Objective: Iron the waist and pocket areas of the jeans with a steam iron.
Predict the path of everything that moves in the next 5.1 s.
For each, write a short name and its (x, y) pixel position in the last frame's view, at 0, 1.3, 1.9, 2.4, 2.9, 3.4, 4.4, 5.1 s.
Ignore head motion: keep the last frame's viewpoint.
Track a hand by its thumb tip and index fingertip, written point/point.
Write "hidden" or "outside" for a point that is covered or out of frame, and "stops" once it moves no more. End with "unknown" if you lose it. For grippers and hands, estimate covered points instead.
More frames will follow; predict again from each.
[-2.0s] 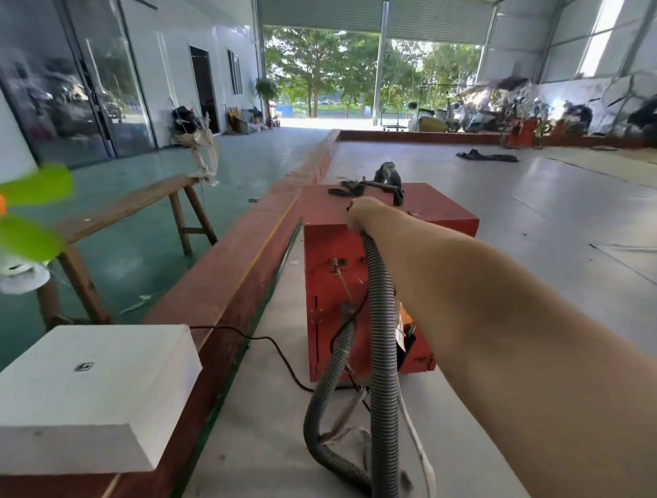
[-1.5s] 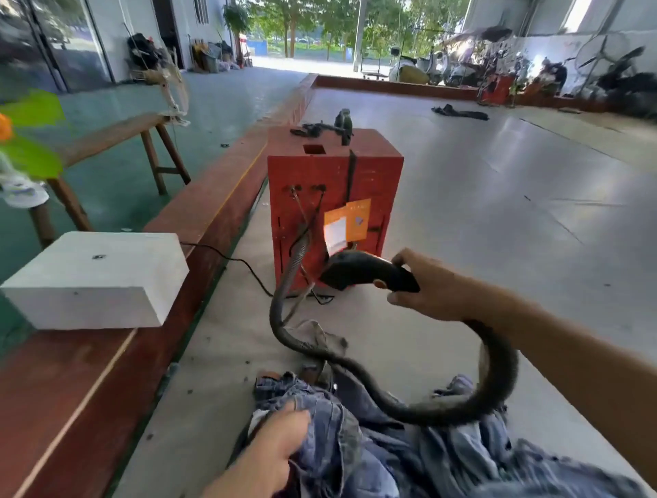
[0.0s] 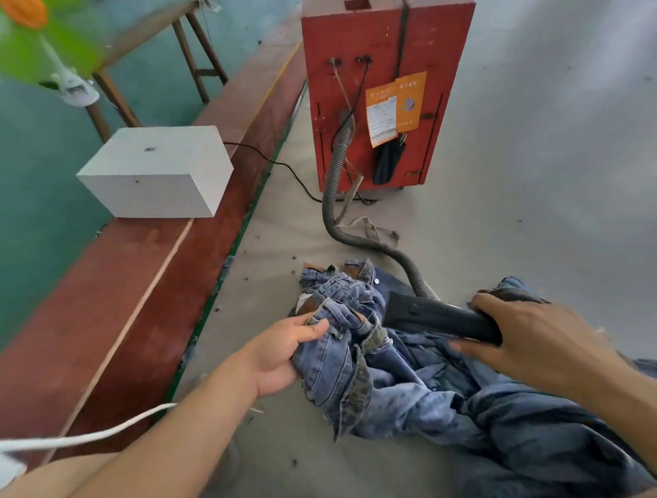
black handheld iron with hose: (452, 320) (412, 350) (408, 315) (410, 336) (459, 328) (410, 342) (413, 377) (466, 249)
blue jeans with leather patch: (385, 390) (390, 406) (395, 397) (401, 401) (385, 400) (390, 412) (381, 421) (380, 411)
left hand: (330, 329)/(344, 323) (341, 327)/(367, 339) (313, 295)/(386, 331) (323, 295)/(393, 330) (345, 352)/(358, 365) (349, 344)/(355, 361) (347, 355)/(356, 355) (336, 361)/(337, 354)
right hand: (458, 343)/(470, 318) (419, 372)/(442, 354) (417, 336)/(426, 328) (412, 354)/(431, 339) (462, 344)/(469, 328) (417, 363)/(421, 345) (430, 379)/(408, 356) (456, 258)/(474, 261)

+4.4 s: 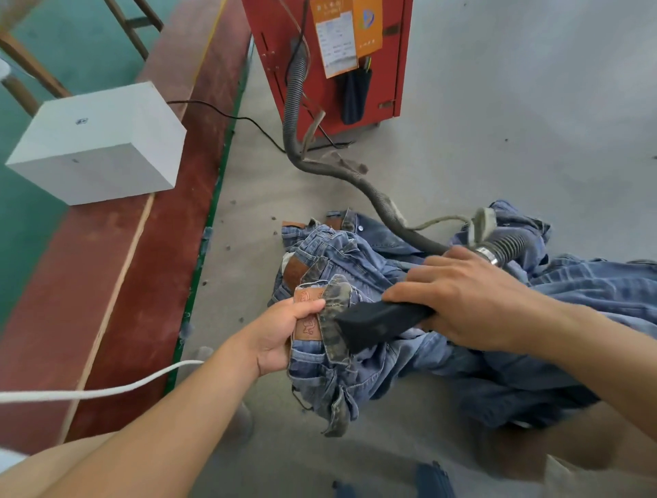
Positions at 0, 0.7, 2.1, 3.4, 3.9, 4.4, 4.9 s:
black handheld iron with hose: (392, 318) (435, 172) (394, 297) (422, 285) (422, 288) (399, 320) (434, 257)
blue jeans with leather patch: (370, 365) (371, 355) (379, 356) (382, 352) (378, 356) (377, 364) (391, 360)
left hand: (327, 307)/(337, 305) (321, 314)/(321, 307) (333, 297)/(338, 290) (339, 348)/(329, 331) (321, 348)/(338, 319) (326, 344)/(333, 298) (344, 377)/(351, 366)
right hand: (409, 317)/(385, 298) (424, 184)/(446, 185) (390, 310)/(409, 310) (415, 287)/(431, 298) (416, 293)/(436, 302) (393, 325)/(409, 327) (433, 276)/(447, 268)

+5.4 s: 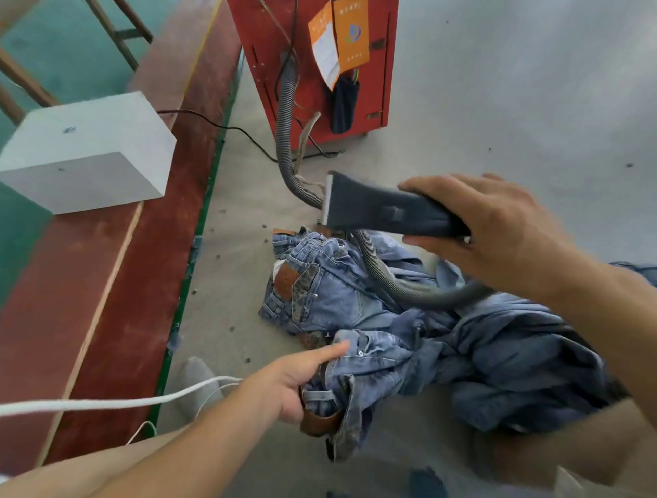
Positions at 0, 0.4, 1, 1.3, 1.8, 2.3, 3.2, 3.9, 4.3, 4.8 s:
black handheld iron with hose: (406, 212) (441, 301) (417, 325) (427, 290) (401, 292) (399, 261) (397, 259) (387, 296) (382, 294) (405, 263)
blue jeans with leather patch: (390, 368) (381, 353) (375, 363) (382, 357) (373, 349) (375, 348) (376, 347) (378, 351) (375, 348) (377, 354)
left hand: (360, 349)/(359, 376) (322, 308)/(328, 317) (312, 296)/(355, 323) (309, 294)/(352, 317) (308, 287)/(337, 301) (301, 289)/(338, 304) (300, 280)/(358, 299) (340, 336)/(353, 308) (343, 346)/(358, 310) (345, 334)/(350, 329)
right hand: (408, 229)/(407, 187) (446, 302)/(432, 283) (426, 327)/(407, 305) (437, 298)/(418, 274) (410, 306)/(392, 276) (399, 283)/(396, 257) (392, 277)/(411, 265) (375, 310)/(404, 301) (373, 304)/(401, 303) (394, 275)/(420, 275)

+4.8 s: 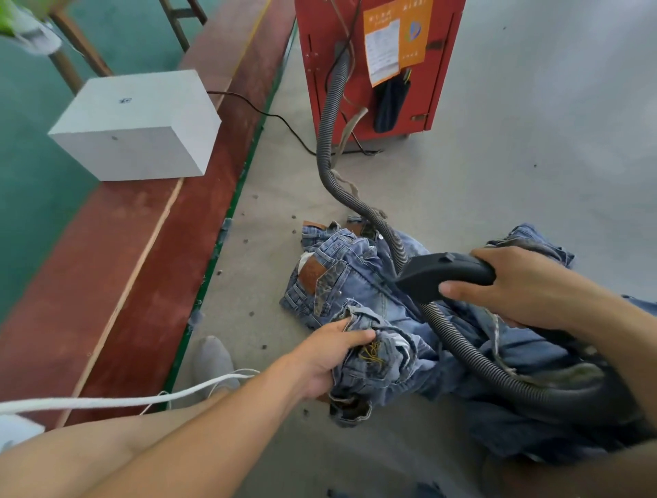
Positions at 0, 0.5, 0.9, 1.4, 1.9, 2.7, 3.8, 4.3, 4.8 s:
black handheld iron with hose: (452, 273) (411, 288) (414, 289) (431, 271) (426, 296) (431, 325) (401, 300) (417, 270) (442, 288)
blue jeans with leather patch: (406, 361) (404, 365) (402, 366) (406, 362) (400, 389) (409, 380) (408, 373) (413, 372) (406, 381)
left hand: (375, 337)/(379, 332) (380, 353)/(390, 330) (373, 352)/(391, 328) (361, 352)/(396, 324) (364, 361)/(369, 373) (356, 377)/(368, 356) (352, 357)/(376, 348) (369, 359)/(377, 361) (366, 363)/(371, 328)
right hand: (440, 285)/(465, 288) (400, 305)/(426, 297) (405, 299)/(428, 301) (418, 279)/(445, 281) (427, 315)/(418, 274) (436, 329)/(426, 308) (400, 316)/(413, 299) (412, 289)/(421, 271) (439, 309)/(452, 286)

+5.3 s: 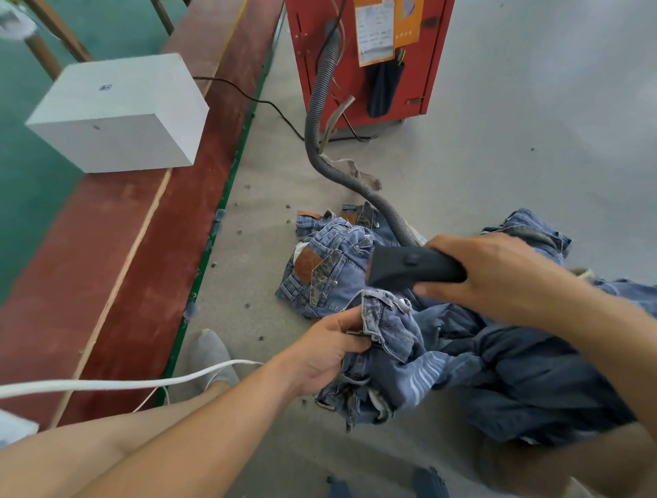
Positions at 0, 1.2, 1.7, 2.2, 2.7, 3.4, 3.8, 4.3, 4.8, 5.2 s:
black handheld iron with hose: (421, 267) (400, 271) (419, 272) (412, 309) (406, 322) (450, 324) (409, 322) (416, 329) (420, 329) (424, 330)
blue jeans with leather patch: (411, 365) (416, 366) (411, 366) (412, 374) (414, 377) (403, 378) stops
left hand: (374, 345)/(395, 313) (376, 362)/(401, 320) (368, 330)/(389, 326) (338, 290)/(385, 310) (351, 286)/(378, 333) (347, 339)/(349, 339) (345, 346)/(350, 332) (349, 344)/(345, 322) (347, 342)/(343, 313) (349, 341)/(344, 309)
right hand: (416, 291)/(428, 272) (398, 292)/(405, 270) (422, 293)/(416, 267) (417, 317)/(406, 296) (412, 326)/(397, 307) (473, 303)/(449, 305) (427, 317)/(407, 308) (431, 323)/(412, 312) (435, 321)/(416, 312) (441, 322)/(420, 312)

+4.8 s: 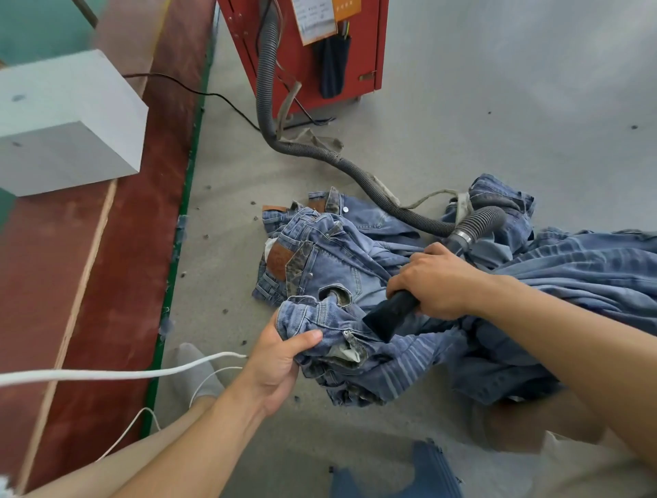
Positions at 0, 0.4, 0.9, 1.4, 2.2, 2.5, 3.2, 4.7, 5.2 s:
black handheld iron with hose: (396, 310) (400, 311) (367, 290) (370, 288) (379, 293) (384, 249) (399, 259) (416, 260) (406, 273)
blue jeans with leather patch: (380, 361) (382, 359) (385, 355) (391, 356) (392, 358) (385, 360) (371, 350) (369, 338) (366, 336)
left hand: (323, 336)/(316, 307) (324, 335)/(317, 303) (336, 349)/(342, 308) (341, 327)/(350, 312) (336, 339)/(353, 327) (313, 306)/(338, 303) (275, 281)/(297, 279) (297, 291)/(283, 262) (284, 259)/(300, 249)
right hand: (410, 300)/(391, 294) (416, 300)/(394, 293) (366, 307)/(373, 282) (375, 305)/(385, 286) (387, 310)/(381, 289) (384, 273)/(379, 252) (402, 278)/(394, 251) (422, 276)/(424, 254) (410, 288)/(414, 268)

